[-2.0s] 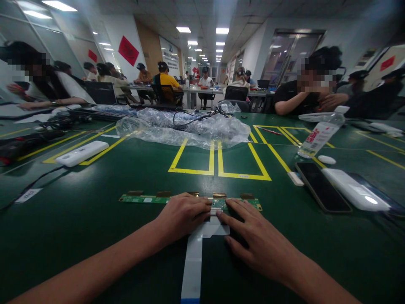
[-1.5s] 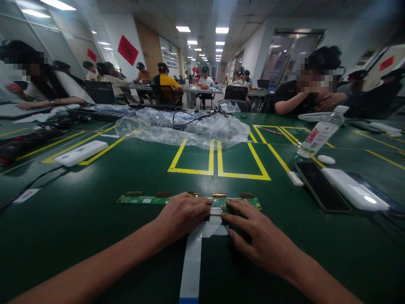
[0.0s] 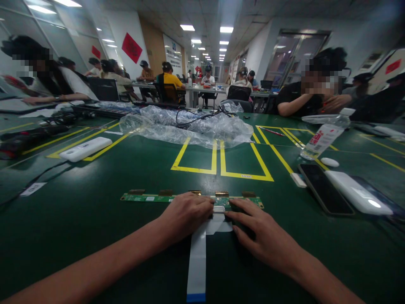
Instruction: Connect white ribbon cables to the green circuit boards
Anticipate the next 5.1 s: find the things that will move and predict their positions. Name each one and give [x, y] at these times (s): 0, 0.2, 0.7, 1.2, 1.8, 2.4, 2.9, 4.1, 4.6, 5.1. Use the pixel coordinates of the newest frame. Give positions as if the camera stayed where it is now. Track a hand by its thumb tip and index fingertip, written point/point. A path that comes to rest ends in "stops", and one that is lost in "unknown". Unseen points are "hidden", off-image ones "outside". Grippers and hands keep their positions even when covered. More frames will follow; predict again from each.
long green circuit board: [192, 200] [190, 196] [113, 176] [86, 174] [91, 171] [109, 171] [196, 198] stops
white ribbon cable with blue tip: [199, 247] [190, 242] [148, 177] [133, 172] [200, 249] [200, 250] [199, 249] [194, 248] [195, 248] [197, 245]
left hand: [210, 211]/[214, 210] [211, 216]/[216, 201] [149, 166]/[147, 165] [132, 161]/[121, 160] [214, 224]/[207, 191] [152, 167]/[145, 159] [212, 218]/[224, 207] [211, 212]/[216, 213] [211, 211]/[213, 214] [212, 219]/[220, 206]

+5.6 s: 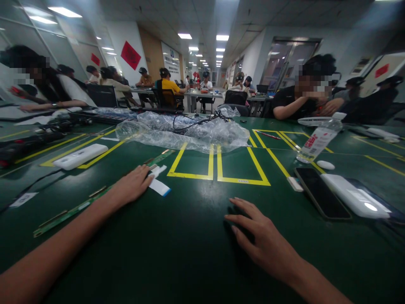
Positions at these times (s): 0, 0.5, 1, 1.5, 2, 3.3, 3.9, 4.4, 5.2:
long green circuit board: [114, 187] [76, 188] [78, 186] [78, 189] [149, 187] [188, 207] [187, 207] [112, 185] [69, 191]
white ribbon cable with blue tip: [156, 183] [131, 174] [203, 250] [199, 251] [198, 254] [192, 255] [195, 256] [153, 183] [136, 179]
left hand: [153, 176]/[150, 170] [127, 168]/[110, 167] [208, 237]/[206, 194] [142, 170]/[131, 162] [178, 197]/[179, 180] [209, 219]/[210, 221] [209, 225]/[216, 214] [151, 174]/[147, 170] [139, 170]/[120, 163]
right hand: [237, 230]/[224, 216] [235, 231]/[223, 217] [232, 236]/[219, 220] [226, 245]/[218, 218] [232, 242]/[220, 220] [230, 239]/[217, 220] [230, 237]/[218, 215] [235, 233]/[223, 212] [234, 234]/[223, 214]

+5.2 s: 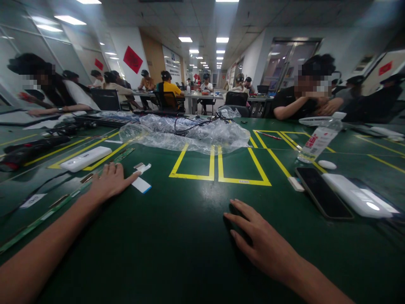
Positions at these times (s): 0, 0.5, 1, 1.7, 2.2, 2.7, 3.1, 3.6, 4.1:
long green circuit board: [76, 193] [81, 191] [129, 197] [191, 205] [190, 206] [189, 207] [187, 206] [119, 188] hidden
white ribbon cable with blue tip: [139, 181] [197, 251] [198, 251] [199, 252] [196, 251] [198, 252] [198, 253] [158, 185] hidden
left hand: [141, 172]/[123, 166] [196, 209]/[193, 185] unknown
right hand: [235, 234]/[223, 214] [231, 243]/[219, 218] [232, 244]/[221, 218] [230, 245]/[220, 218] [231, 235]/[220, 217] [230, 234]/[219, 217] [230, 236]/[219, 215] [235, 236]/[221, 218] [234, 238]/[220, 222]

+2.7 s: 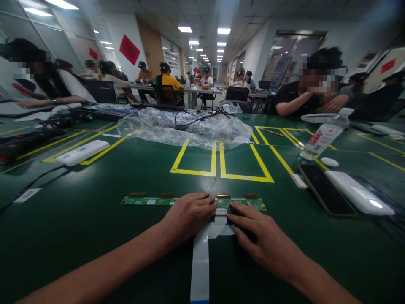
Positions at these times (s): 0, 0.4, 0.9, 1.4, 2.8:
long green circuit board: [193, 203] [191, 202] [119, 183] hidden [118, 178]
white ribbon cable with blue tip: [201, 248] [201, 249] [158, 180] hidden [203, 248]
left hand: [213, 214]/[219, 207] [212, 218]/[219, 203] [156, 172]/[152, 167] unknown
right hand: [234, 230]/[223, 213] [235, 233]/[222, 211] [239, 233]/[225, 214] [238, 234]/[224, 218] [235, 246]/[224, 215]

